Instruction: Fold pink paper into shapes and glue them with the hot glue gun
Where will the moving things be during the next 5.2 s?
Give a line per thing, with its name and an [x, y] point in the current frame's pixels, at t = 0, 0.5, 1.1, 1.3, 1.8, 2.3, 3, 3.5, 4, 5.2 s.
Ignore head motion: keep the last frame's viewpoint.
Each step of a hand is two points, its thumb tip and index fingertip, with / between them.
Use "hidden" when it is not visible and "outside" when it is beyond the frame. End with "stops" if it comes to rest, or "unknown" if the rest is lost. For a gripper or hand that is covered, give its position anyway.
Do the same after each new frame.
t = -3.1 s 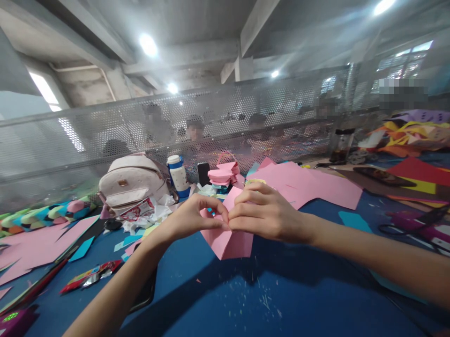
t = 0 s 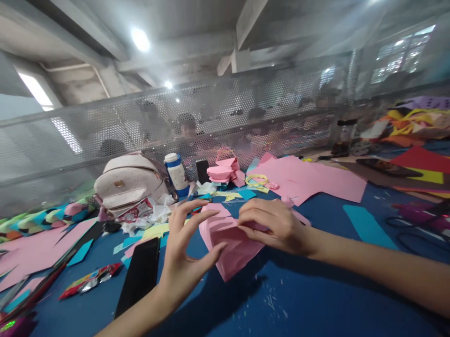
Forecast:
left hand: [222, 235]/[218, 214] [213, 237]/[217, 231] [213, 238]/[217, 235] [212, 238]/[216, 236] [212, 239]/[217, 238] [218, 240]/[217, 242] [217, 242]/[219, 245] [217, 242]/[219, 245] [217, 242]/[219, 247] [210, 239]/[211, 240]
right hand: [243, 227]/[238, 226] [241, 237]/[236, 236] [242, 236]/[237, 237] [241, 237]/[236, 238] [241, 236]/[237, 238] [241, 238]/[237, 239] [241, 240]/[237, 240] [241, 240]/[236, 241] [241, 241]/[237, 242] [242, 230]/[237, 234]

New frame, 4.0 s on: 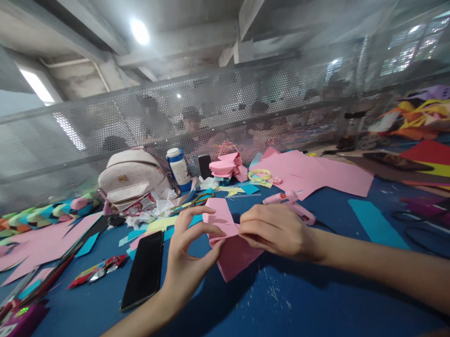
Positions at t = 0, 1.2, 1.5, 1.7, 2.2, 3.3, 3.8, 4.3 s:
folded pink paper: [231, 242] [232, 235] [232, 234] [231, 235] [232, 251] [231, 257] [232, 253] [231, 250]
left hand: [220, 235]/[222, 239] [214, 232]/[215, 233] [214, 232]/[216, 232] [214, 232]/[216, 230] [219, 243]/[223, 243] [224, 244]/[225, 248] [224, 242]/[225, 243] [230, 246]/[231, 238]
right hand: [245, 233]/[241, 234] [246, 223]/[241, 226] [247, 224]/[242, 227] [247, 226]/[242, 228] [243, 241]/[239, 241] [241, 246]/[238, 243] [242, 239]/[238, 239] [242, 239]/[237, 240]

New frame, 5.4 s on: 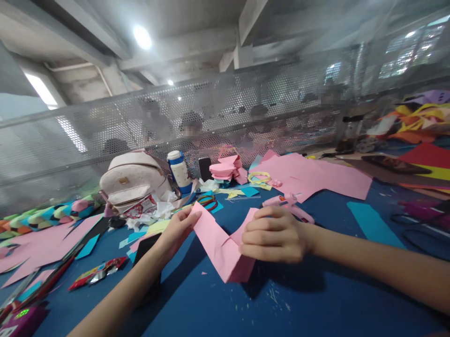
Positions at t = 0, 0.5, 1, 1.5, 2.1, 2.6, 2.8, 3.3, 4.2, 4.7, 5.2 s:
folded pink paper: [226, 251] [234, 255] [234, 256] [229, 257] [217, 222] [232, 267] [233, 266] [234, 266] [239, 267] [222, 263] [227, 258]
left hand: [203, 212]/[205, 215] [199, 209]/[202, 213] [199, 208]/[199, 211] [203, 211]/[201, 210] [219, 271]/[227, 274] [210, 232]/[209, 243] [201, 209]/[203, 216] [218, 227]/[217, 203] [237, 264]/[239, 240] [217, 228]/[224, 220] [224, 241]/[229, 218]
right hand: [250, 250]/[243, 250] [246, 236]/[238, 222] [239, 241]/[236, 236] [236, 236]/[228, 225] [247, 225]/[239, 221] [262, 237]/[252, 237] [276, 215]/[273, 221] [271, 229]/[264, 212] [263, 240]/[263, 242] [268, 240]/[262, 226] [258, 243]/[257, 234]

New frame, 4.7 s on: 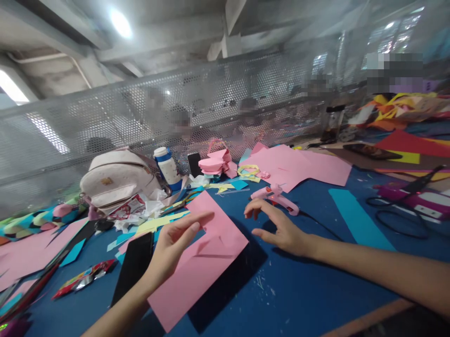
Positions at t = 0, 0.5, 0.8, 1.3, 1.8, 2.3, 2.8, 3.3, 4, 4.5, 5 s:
folded pink paper: [204, 257] [211, 252] [219, 258] [222, 261] [214, 261] [195, 245] [191, 216] [192, 234] [221, 269] [225, 268] [240, 266]
left hand: [201, 223]/[210, 214] [209, 235]/[214, 212] [215, 249]/[221, 216] [223, 256]/[238, 254] [208, 234]/[218, 242] [174, 202]/[177, 195] [165, 193]/[179, 193] [174, 207]/[179, 201] [191, 254]/[204, 228] [200, 250]/[205, 235] [208, 263]/[215, 236]
right hand: [252, 231]/[246, 217] [244, 234]/[243, 225] [252, 222]/[244, 217] [255, 257]/[237, 239] [234, 229]/[244, 238] [224, 227]/[232, 232] [225, 218]/[226, 223] [236, 231]/[235, 236] [249, 213]/[241, 200] [247, 228]/[236, 224] [247, 208]/[244, 207]

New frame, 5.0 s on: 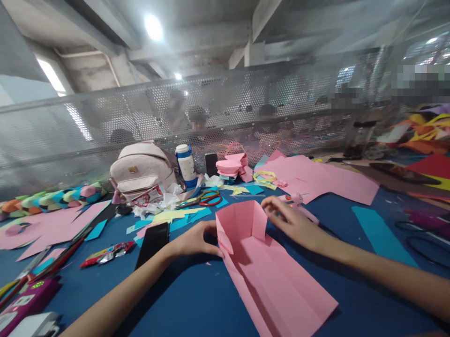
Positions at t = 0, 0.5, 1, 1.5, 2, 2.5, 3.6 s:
folded pink paper: [262, 267] [268, 279] [265, 274] [267, 273] [268, 273] [251, 270] [231, 269]
left hand: [227, 260]/[234, 236] [231, 259]/[234, 238] [231, 253]/[231, 240] [231, 250]/[233, 238] [225, 238]/[231, 237] [222, 235]/[228, 229] [226, 244]/[228, 224]
right hand: [269, 213]/[265, 212] [233, 272]/[247, 273] [234, 249]/[247, 264] [231, 244]/[248, 266] [241, 232]/[239, 239] [267, 244]/[246, 197] [236, 244]/[241, 238]

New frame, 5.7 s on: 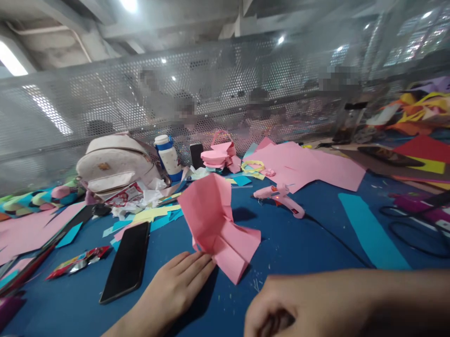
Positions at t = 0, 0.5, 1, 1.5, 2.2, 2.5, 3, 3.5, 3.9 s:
folded pink paper: [218, 227] [214, 221] [216, 220] stops
left hand: [199, 279]/[217, 263] [198, 254]/[207, 243] [228, 275]/[217, 239] [210, 251]/[218, 239] [218, 257]/[225, 239] [226, 283]/[226, 240] stops
right hand: [253, 318]/[237, 289] [248, 259]/[233, 243] [229, 267]/[223, 235] [228, 262]/[221, 233] [229, 256]/[220, 231] [228, 268]/[227, 223] [231, 277]/[226, 224] [234, 276]/[223, 230] [224, 268]/[222, 227]

